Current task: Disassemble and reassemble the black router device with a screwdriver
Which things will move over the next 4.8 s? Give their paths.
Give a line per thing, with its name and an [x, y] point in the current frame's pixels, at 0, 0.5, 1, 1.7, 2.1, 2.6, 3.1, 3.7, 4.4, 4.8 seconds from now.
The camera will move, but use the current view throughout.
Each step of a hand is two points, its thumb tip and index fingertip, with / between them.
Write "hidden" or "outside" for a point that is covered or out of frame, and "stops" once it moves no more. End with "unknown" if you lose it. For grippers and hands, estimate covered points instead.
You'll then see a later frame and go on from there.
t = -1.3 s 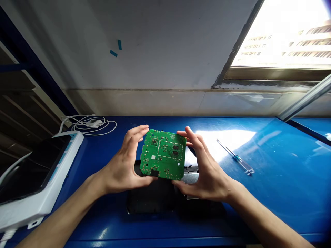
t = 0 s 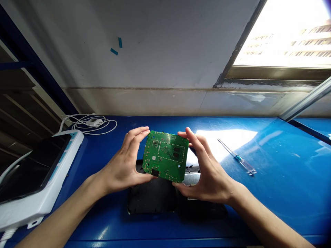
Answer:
green circuit board: [165, 156] [164, 157] [163, 162] [149, 160] [156, 165] [161, 154] [162, 164] [163, 177] [162, 185] [158, 187]
black router case shell: [152, 195] [152, 195] [152, 195] [152, 195] [152, 195] [152, 195] [152, 195] [150, 205] [151, 191] [151, 190]
left hand: [156, 171]/[154, 131] [156, 176]/[154, 132] [155, 169]/[170, 141] [161, 191]/[145, 124] [161, 206]/[152, 128] [143, 183]/[136, 136] [134, 208]/[132, 152] [136, 211]/[132, 151] [133, 216]/[143, 161] [132, 213]/[144, 176]
right hand: [176, 178]/[187, 128] [176, 178]/[184, 127] [174, 176]/[177, 135] [172, 175]/[172, 138] [169, 181]/[170, 142] [175, 170]/[181, 134] [176, 171]/[173, 140] [176, 185]/[164, 155] [173, 192]/[161, 159] [170, 190]/[158, 163]

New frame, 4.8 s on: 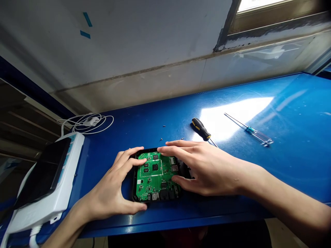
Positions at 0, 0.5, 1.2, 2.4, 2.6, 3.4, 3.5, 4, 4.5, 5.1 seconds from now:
green circuit board: [157, 176] [163, 186] stops
black router cover with label: [186, 171] [186, 171] [186, 171] [171, 145] [164, 146] [166, 145] [166, 145] [169, 154] [161, 164] [159, 156]
black router case shell: [156, 177] [158, 193] stops
left hand: [142, 200]/[147, 165] [143, 199]/[146, 164] [171, 203]/[172, 156] [154, 164]/[155, 122] [150, 167]/[144, 126] [153, 163]/[150, 130] [154, 160]/[154, 132] [169, 163]/[173, 138] [174, 179]/[146, 150] [172, 182]/[139, 134]
right hand: [174, 175]/[157, 151] [197, 116]/[197, 109] [195, 117]/[195, 112] [180, 174]/[179, 110] [177, 176]/[172, 113] [178, 168]/[178, 107] [176, 167]/[176, 111] [170, 171]/[189, 123] [166, 175]/[177, 122] [172, 170]/[186, 105]

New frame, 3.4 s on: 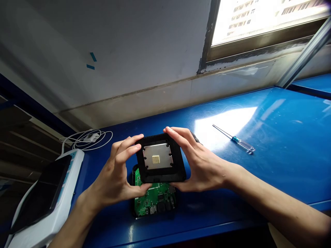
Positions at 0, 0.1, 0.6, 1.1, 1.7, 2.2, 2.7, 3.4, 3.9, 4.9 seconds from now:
black router cover with label: [159, 158] [159, 159] [162, 166] [154, 176] [154, 169] [156, 155] [159, 152] [159, 159] [145, 185] [150, 186]
left hand: [149, 176]/[144, 147] [150, 173]/[147, 148] [163, 176]/[161, 153] [167, 190]/[138, 165] [166, 194]/[133, 152] [157, 176]/[132, 139] [153, 172]/[135, 137] [157, 169]/[164, 138] [140, 202]/[148, 159] [149, 202]/[156, 165]
right hand: [172, 180]/[166, 126] [170, 179]/[164, 130] [163, 183]/[169, 142] [161, 187]/[162, 141] [167, 183]/[171, 125] [166, 175]/[180, 119] [167, 169]/[180, 118] [165, 177]/[166, 128] [169, 169]/[164, 129] [169, 154]/[165, 135]

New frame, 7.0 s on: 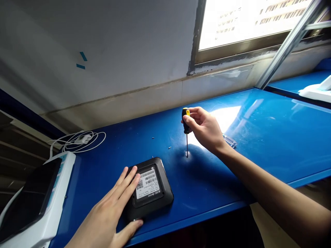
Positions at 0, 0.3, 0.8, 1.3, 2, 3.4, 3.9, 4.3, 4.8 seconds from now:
black router cover with label: [148, 185] [154, 201] [153, 198] [150, 193] [151, 193] [144, 182] stops
black router case shell: [153, 208] [160, 230] [157, 227] [153, 221] [155, 223] [150, 206] [150, 205] stops
black and yellow screwdriver: [186, 122] [184, 122] [184, 120] [176, 130] [174, 132] [169, 139] [167, 140] [169, 139] [174, 124]
small screw: [170, 147] [170, 147] [168, 147] [162, 168] [161, 170] hidden hidden hidden hidden
small screw: [153, 157] [153, 157] [153, 157] [153, 157] [153, 157] [160, 187] stops
left hand: [136, 210]/[140, 174] [145, 229]/[144, 188] [143, 231]/[145, 183] [135, 216]/[145, 180] [134, 216]/[144, 181] [133, 202]/[137, 172] [134, 204]/[138, 172] [134, 203]/[140, 175] [135, 204]/[136, 173]
right hand: [182, 115]/[183, 114] [182, 115]/[186, 110] [182, 115]/[188, 109] [177, 121]/[176, 117] [174, 125]/[173, 119] [170, 130]/[168, 125] [168, 133]/[165, 126] [170, 132]/[165, 123] [173, 123]/[182, 119]

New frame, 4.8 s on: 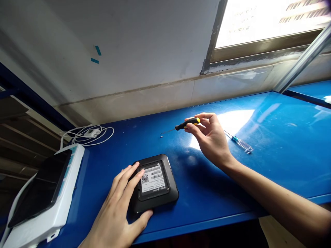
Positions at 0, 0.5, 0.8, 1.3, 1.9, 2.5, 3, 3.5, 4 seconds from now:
black router cover with label: [153, 179] [153, 179] [153, 180] [153, 180] [152, 179] [153, 179] [153, 179] [157, 175] [171, 167]
black router case shell: [157, 203] [157, 204] [157, 203] [157, 204] [157, 202] [156, 202] [157, 202] [160, 199] [179, 185]
black and yellow screwdriver: [187, 124] [187, 125] [174, 142] [168, 150] [175, 143] [179, 141] [195, 131] [194, 125] [202, 120]
small screw: [161, 136] [158, 139] [143, 178] [138, 190] hidden hidden hidden hidden hidden
left hand: [142, 201]/[145, 171] [145, 201]/[141, 169] [147, 202]/[138, 167] [148, 202]/[140, 168] [144, 200]/[142, 190] [141, 199]/[141, 192] [141, 200]/[140, 196] [153, 203]/[156, 160] [176, 182]/[175, 147]
right hand: [187, 123]/[196, 119] [189, 122]/[196, 118] [179, 138]/[179, 133] [173, 145]/[173, 138] [177, 134]/[176, 131] [179, 128]/[178, 129] [189, 118]/[188, 120] [200, 111]/[197, 114] [209, 108]/[207, 107]

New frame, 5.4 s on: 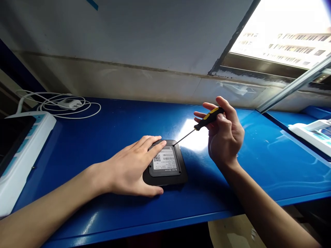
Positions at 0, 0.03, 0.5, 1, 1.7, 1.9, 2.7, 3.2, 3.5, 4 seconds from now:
black router cover with label: [165, 161] [165, 160] [165, 160] [165, 159] [165, 159] [164, 160] [164, 157] [161, 150] stops
black router case shell: [168, 182] [168, 182] [168, 182] [168, 182] [168, 181] [167, 183] [166, 179] [163, 170] stops
black and yellow screwdriver: [208, 119] [207, 118] [206, 117] [209, 121] [207, 118] [207, 119] [206, 123] [201, 125] [198, 129] [203, 125]
left hand: [158, 188]/[167, 142] [159, 189]/[167, 142] [161, 191]/[166, 142] [161, 191]/[166, 142] [160, 190]/[166, 142] [160, 189]/[166, 143] [159, 185]/[166, 141] [157, 175]/[162, 137] stops
right hand: [218, 111]/[215, 97] [216, 111]/[216, 97] [210, 111]/[216, 99] [213, 109]/[213, 101] [212, 110]/[212, 101] [218, 109]/[212, 101] [208, 110]/[209, 102] [204, 113]/[208, 98] [198, 118]/[200, 106] [205, 115]/[208, 100]

